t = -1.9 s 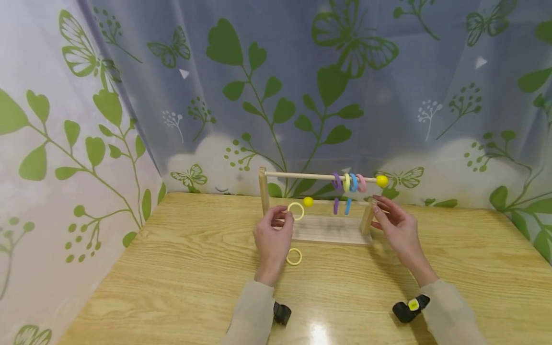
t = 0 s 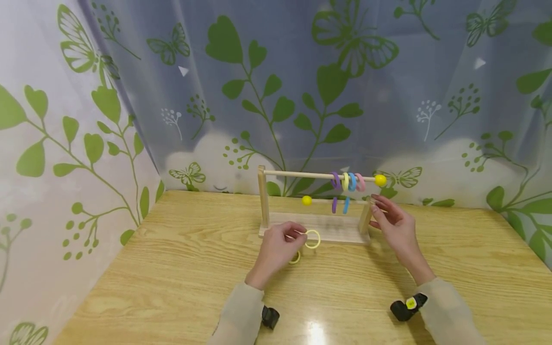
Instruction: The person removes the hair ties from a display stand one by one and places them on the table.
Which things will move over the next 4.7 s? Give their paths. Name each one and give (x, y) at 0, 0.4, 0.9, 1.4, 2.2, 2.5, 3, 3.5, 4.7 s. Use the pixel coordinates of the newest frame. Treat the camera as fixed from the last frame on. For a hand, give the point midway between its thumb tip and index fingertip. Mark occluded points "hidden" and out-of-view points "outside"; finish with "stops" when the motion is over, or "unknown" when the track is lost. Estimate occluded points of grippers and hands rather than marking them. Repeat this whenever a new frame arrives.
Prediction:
yellow hair tie: (312, 239) (313, 247) (311, 251) stops
left hand: (305, 231) (306, 237) (307, 241) (306, 243) (307, 235) (310, 228) (317, 221) (321, 213) (330, 204)

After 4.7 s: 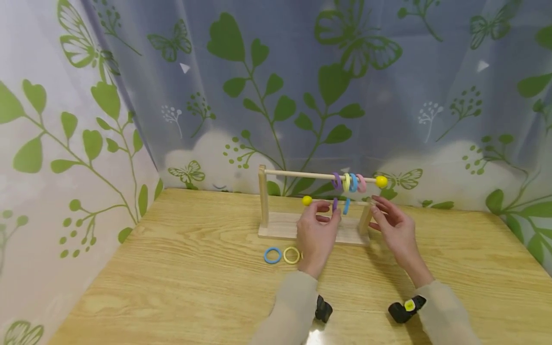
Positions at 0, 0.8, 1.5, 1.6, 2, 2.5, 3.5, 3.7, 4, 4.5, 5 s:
purple hair tie: (335, 205) (335, 205) (334, 205) (334, 205) (331, 204) (325, 204) (316, 202) (314, 202) (311, 201) (305, 200) (300, 199)
left hand: (331, 205) (332, 206) (332, 206) (331, 206) (328, 205) (324, 205) (315, 205) (313, 204) (310, 204) (304, 203) (300, 201)

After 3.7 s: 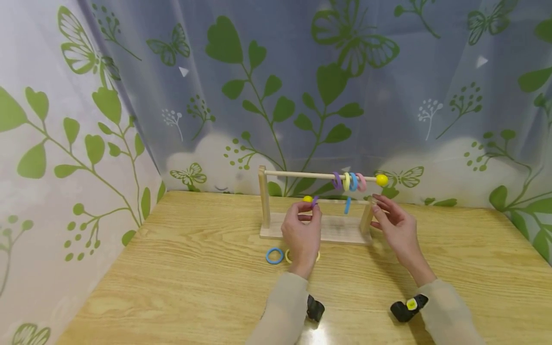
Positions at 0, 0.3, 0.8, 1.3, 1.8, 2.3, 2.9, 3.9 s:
purple hair tie: (315, 202) (311, 201) (306, 200) (301, 199) (298, 203) (297, 207) (301, 210) (318, 221)
left hand: (313, 204) (310, 203) (305, 202) (300, 201) (295, 201) (292, 204) (295, 206) (311, 215)

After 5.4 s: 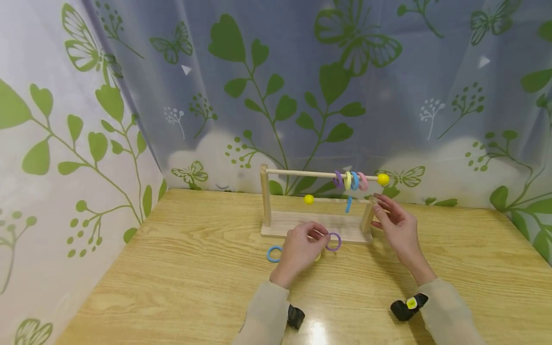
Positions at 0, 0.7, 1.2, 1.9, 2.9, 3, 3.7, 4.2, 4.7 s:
purple hair tie: (333, 241) (333, 249) (331, 250) stops
left hand: (327, 232) (328, 238) (328, 240) (328, 240) (334, 221) (335, 220) (339, 211) (342, 208) (346, 207)

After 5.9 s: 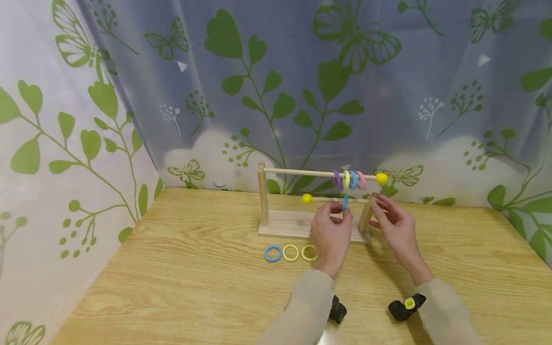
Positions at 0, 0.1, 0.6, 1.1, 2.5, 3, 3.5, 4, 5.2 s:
blue hair tie: (346, 202) (345, 202) (341, 200) (336, 200) (323, 199) (318, 199) (314, 198) (308, 198) (298, 200)
left hand: (343, 206) (342, 206) (338, 204) (334, 204) (322, 202) (317, 202) (313, 202) (308, 201) (295, 202)

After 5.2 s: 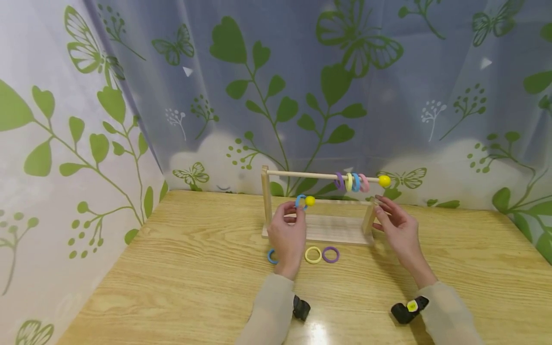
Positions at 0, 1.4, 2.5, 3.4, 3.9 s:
blue hair tie: (301, 202) (298, 209) (316, 216) (333, 222) (341, 228)
left hand: (299, 204) (293, 206) (308, 212) (324, 218) (332, 222)

